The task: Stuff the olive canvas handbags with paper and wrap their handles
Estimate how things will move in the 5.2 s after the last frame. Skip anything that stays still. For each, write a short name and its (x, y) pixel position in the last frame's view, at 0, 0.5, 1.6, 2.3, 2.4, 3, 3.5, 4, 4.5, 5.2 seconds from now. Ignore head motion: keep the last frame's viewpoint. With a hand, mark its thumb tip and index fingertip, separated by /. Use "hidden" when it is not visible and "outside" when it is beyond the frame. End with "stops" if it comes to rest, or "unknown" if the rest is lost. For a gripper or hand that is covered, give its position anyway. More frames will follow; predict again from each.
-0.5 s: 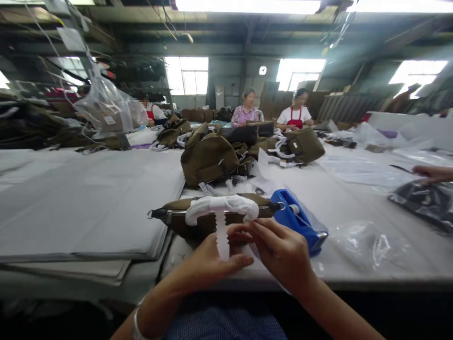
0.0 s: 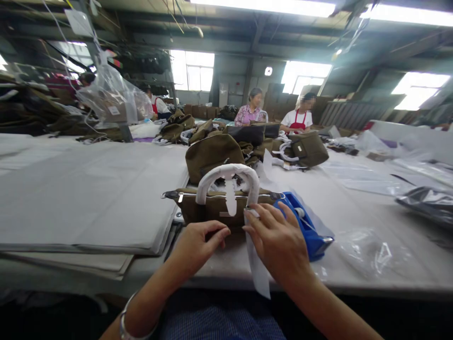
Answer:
olive canvas handbag with white-wrapped handles: (223, 212) (221, 215) (234, 217) (232, 213) (232, 210) stops
brown hang tag with barcode: (294, 243) (250, 267) (221, 240) (206, 229) (205, 223) (227, 231) (236, 227) (231, 226) (224, 224) (218, 222)
left hand: (230, 233)/(230, 243) (194, 207)/(197, 209) (191, 199)/(192, 200) (193, 220)/(196, 217) (196, 221)/(199, 219) (185, 216)/(182, 216) (221, 214)/(225, 209) (224, 213)/(224, 209) (217, 209)/(224, 204) (214, 210)/(221, 206)
right hand: (247, 222)/(243, 211) (240, 214)/(238, 215) (229, 225)/(221, 213) (200, 242)/(212, 215) (209, 232)/(213, 214) (230, 213)/(222, 209) (236, 214)/(233, 201) (231, 214)/(225, 211) (231, 209)/(229, 209) (225, 208)/(224, 207)

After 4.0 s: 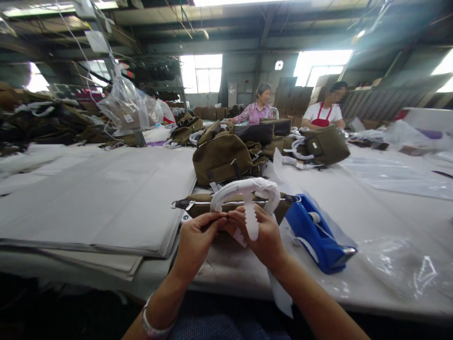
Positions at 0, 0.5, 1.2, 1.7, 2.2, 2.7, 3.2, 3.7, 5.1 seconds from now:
olive canvas handbag with white-wrapped handles: (235, 215) (235, 215) (235, 215) (235, 215) (235, 215) (235, 215) (235, 215) (234, 217) (240, 224)
brown hang tag with barcode: (236, 232) (229, 230) (222, 228) (222, 229) (221, 229) (222, 230) (222, 232) (222, 208) (222, 208)
left hand: (226, 219)/(227, 214) (218, 215)/(227, 210) (216, 216)/(222, 212) (219, 219)/(222, 209) (218, 217)/(220, 210) (217, 219)/(221, 213) (218, 219)/(223, 215) (201, 224)/(192, 210) (211, 202)/(210, 186)
right hand: (233, 220)/(227, 217) (234, 215)/(233, 215) (226, 215)/(226, 213) (228, 215)/(225, 215) (227, 215)/(229, 205) (228, 219)/(224, 214) (229, 217)/(222, 217) (283, 217)/(289, 204) (245, 175)/(247, 166)

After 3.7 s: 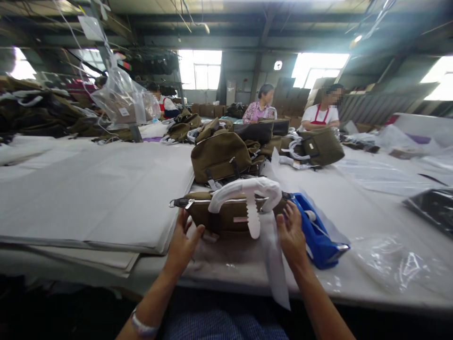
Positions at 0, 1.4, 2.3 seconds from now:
olive canvas handbag with white-wrapped handles: (234, 215) (240, 222) (242, 223)
left hand: (200, 221)/(191, 207) (211, 199)/(210, 184) (260, 213)/(260, 201)
right hand: (282, 215)/(288, 203) (246, 173)/(247, 165) (316, 214)/(306, 205)

